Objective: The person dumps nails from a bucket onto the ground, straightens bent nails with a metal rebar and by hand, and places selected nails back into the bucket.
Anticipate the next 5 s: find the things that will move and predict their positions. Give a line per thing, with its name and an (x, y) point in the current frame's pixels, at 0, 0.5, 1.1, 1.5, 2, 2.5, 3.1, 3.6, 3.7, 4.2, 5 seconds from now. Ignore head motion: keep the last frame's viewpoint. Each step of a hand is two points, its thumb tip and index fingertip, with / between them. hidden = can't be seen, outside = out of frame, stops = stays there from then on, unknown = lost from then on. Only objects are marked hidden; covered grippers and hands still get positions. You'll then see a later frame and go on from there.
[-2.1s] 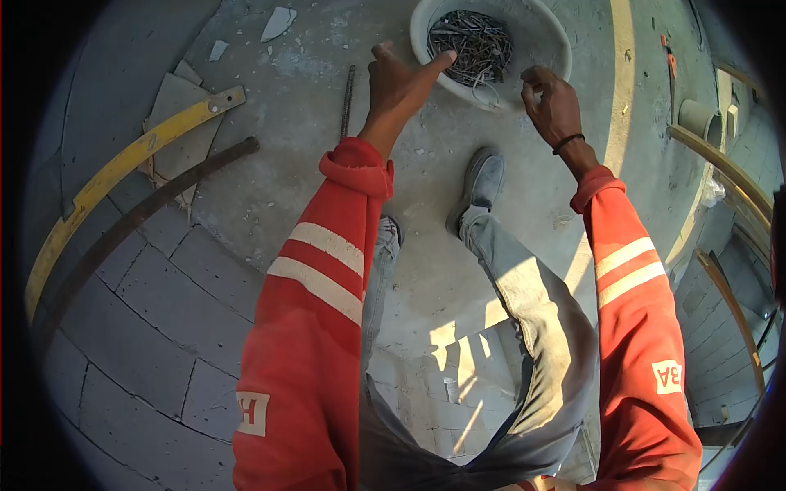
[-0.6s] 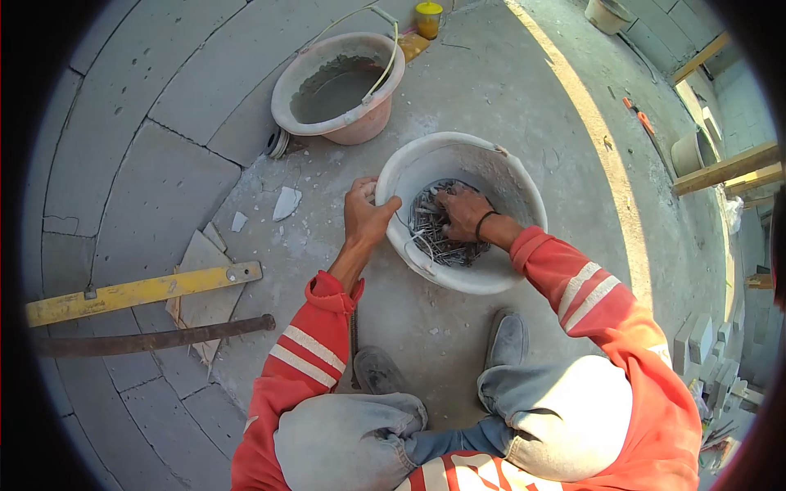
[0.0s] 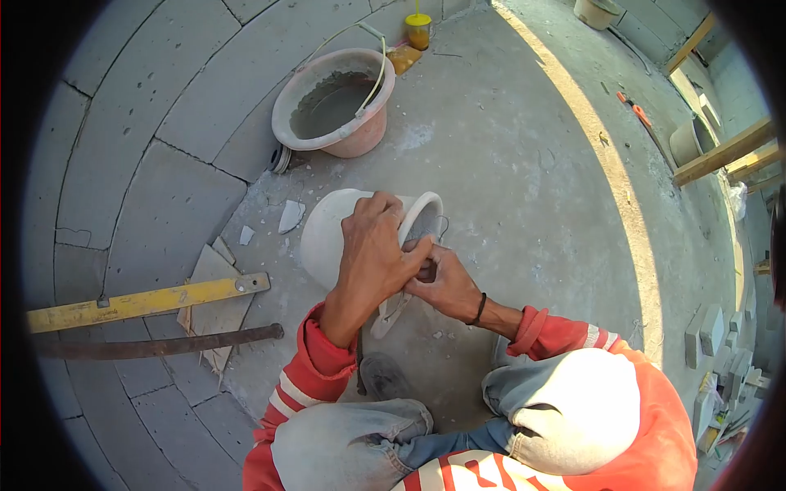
white plastic bucket: (371, 249) (371, 244) (448, 272) (443, 245) (467, 142) (460, 135) (483, 141) stops
left hand: (418, 238)/(403, 221) (398, 201)/(395, 203) (378, 227)/(399, 234) (390, 205)/(382, 186) (350, 182)/(324, 149) (495, 176)/(492, 149) (392, 219)/(392, 214) (420, 291)/(425, 267) (414, 293)/(413, 274) (400, 278)/(397, 264) (400, 271)/(398, 265)
right hand: (396, 286)/(394, 257) (362, 253)/(367, 236) (519, 273)/(500, 246) (512, 215)/(484, 213) (481, 86)/(491, 90) (433, 280)/(435, 255) (453, 257)/(454, 232) (462, 310)/(459, 288) (468, 312)/(466, 292) (463, 249)/(456, 244) (462, 259)/(455, 249)

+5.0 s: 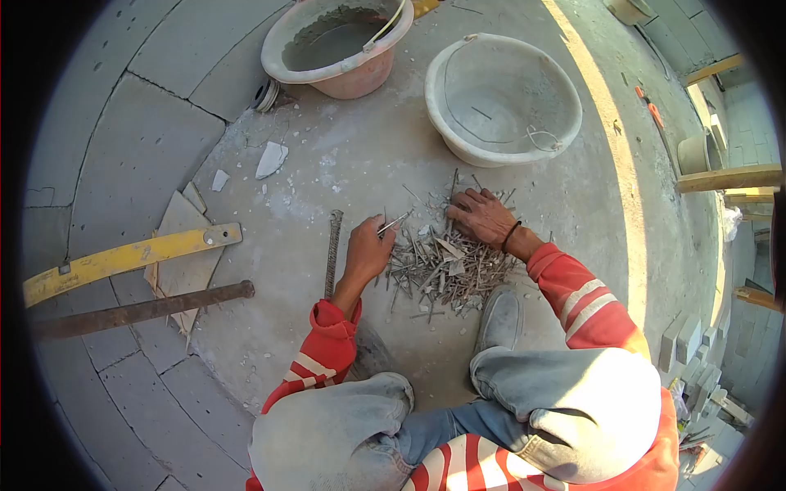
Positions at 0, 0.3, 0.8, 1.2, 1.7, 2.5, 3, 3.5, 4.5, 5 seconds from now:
left hand: (391, 231)/(388, 223) (384, 218)/(394, 212) (431, 234)/(436, 207) (427, 228)/(435, 205) (419, 222)/(422, 210) (439, 174)/(438, 164) (440, 262)/(441, 234) (441, 283)/(427, 262) (443, 250)/(441, 234) (430, 255)/(428, 245)
right hand: (460, 224)/(453, 213) (478, 208)/(472, 198) (435, 204)/(422, 211) (455, 196)/(443, 202) (469, 203)/(450, 194) (469, 180)/(469, 180) (475, 233)/(474, 224) (476, 256)/(476, 245) (462, 242)/(467, 232) (471, 246)/(478, 230)

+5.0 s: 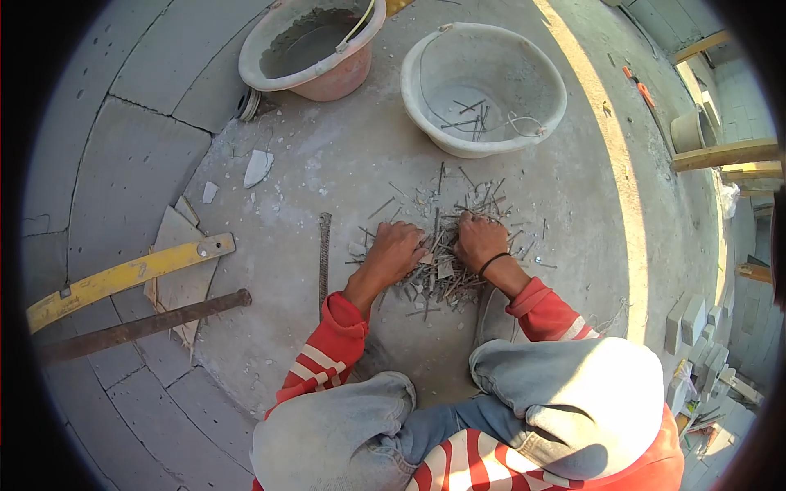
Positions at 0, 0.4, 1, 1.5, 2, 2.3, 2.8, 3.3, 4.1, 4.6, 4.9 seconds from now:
left hand: (421, 251)/(418, 241) (421, 248)/(415, 238) (395, 203)/(394, 211) (388, 206)/(399, 205) (400, 212)/(403, 212) (423, 215)/(425, 214) (417, 232)/(408, 225) (405, 223)/(393, 225) (442, 233)/(441, 223) (461, 242)/(458, 229) (453, 233)/(451, 224)
right hand: (462, 240)/(469, 223) (464, 236)/(465, 233) (478, 225)/(483, 221) (463, 233)/(461, 217) (466, 236)/(468, 231) (450, 216)/(451, 222) (539, 84)/(546, 71) (451, 253)/(452, 240) (478, 211)/(477, 210) (494, 200)/(492, 196) (506, 199)/(503, 197)

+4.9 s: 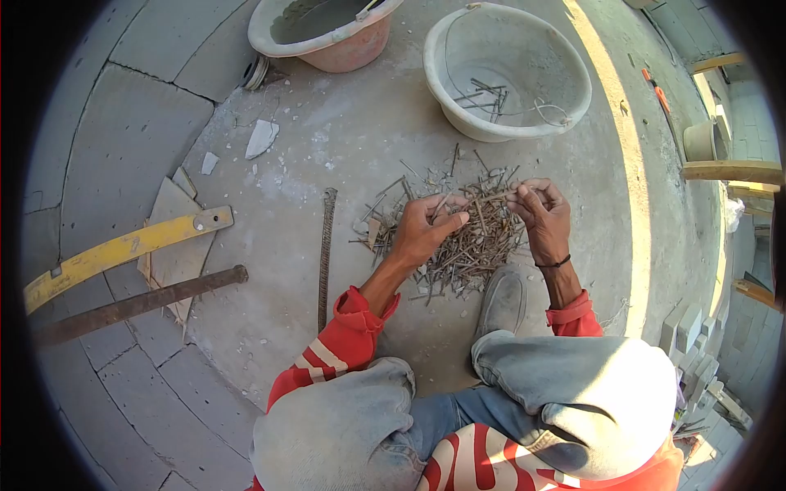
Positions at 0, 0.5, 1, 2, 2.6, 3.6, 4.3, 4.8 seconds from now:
white plastic bucket: (507, 72) (507, 72) (507, 72) (510, 93) (502, 107) (475, 94) (478, 85) (478, 85)
left hand: (467, 218)/(464, 208) (455, 217)/(463, 199) (424, 200)/(434, 196) (461, 99)/(438, 60) (446, 107)/(433, 61) (418, 87)/(405, 62) (424, 154)/(411, 123) (326, 233)/(333, 229)
right hand: (524, 187)/(521, 185) (485, 221)/(478, 220) (582, 165)/(573, 155) (499, 79)/(495, 74) (518, 87)/(512, 82) (511, 232)/(507, 224) (493, 243)/(487, 231) (393, 239)/(383, 228)

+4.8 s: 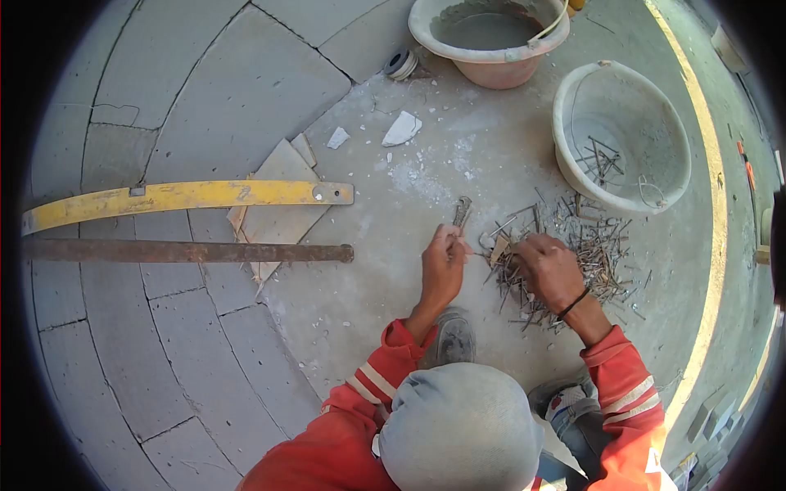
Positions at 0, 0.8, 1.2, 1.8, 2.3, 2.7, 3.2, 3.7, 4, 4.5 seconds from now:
short ribbed steel rebar: (457, 231) (435, 236) (445, 164) (515, 198) (484, 210) (473, 183) (463, 153) (462, 153) (468, 157) (462, 151)
long bent nail: (475, 253) (395, 233) (427, 197) (437, 174) (432, 161) stops
left hand: (458, 238)/(464, 236) (389, 244)/(395, 248) (427, 212)/(431, 215) (431, 185)/(430, 181) (418, 170)/(418, 160) stops
right hand: (524, 261)/(517, 249) (446, 236)/(435, 229) (463, 190)/(479, 184) (510, 240)/(514, 237) (498, 252)/(504, 227) (495, 228)/(487, 196) (501, 216)/(493, 177) (507, 212)/(494, 177) (509, 216)/(498, 183) (506, 206)/(494, 170)

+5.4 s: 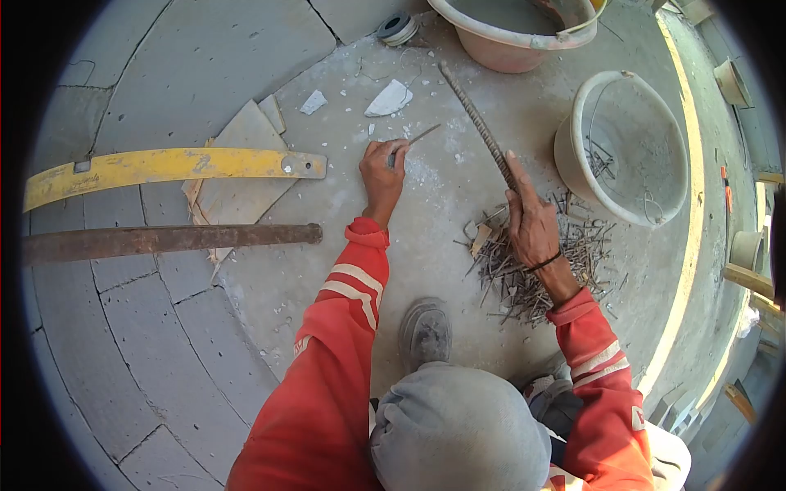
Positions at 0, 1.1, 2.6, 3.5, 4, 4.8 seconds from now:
short ribbed steel rebar: (486, 136) (473, 147) (483, 186) (527, 192) (554, 269) (567, 277)
long bent nail: (422, 135) (423, 136) (428, 155) (652, 152) hidden hidden
left hand: (404, 147)/(404, 142) (404, 149)/(405, 144) (407, 164)/(407, 158) (625, 136)/(623, 116) (557, 211)/(556, 205) (546, 227)/(561, 213)
right hand: (509, 211)/(505, 169) (508, 210)/(505, 174) (515, 237)/(507, 204) (540, 219)/(550, 205) (571, 287)/(579, 275) (591, 316)/(600, 312)

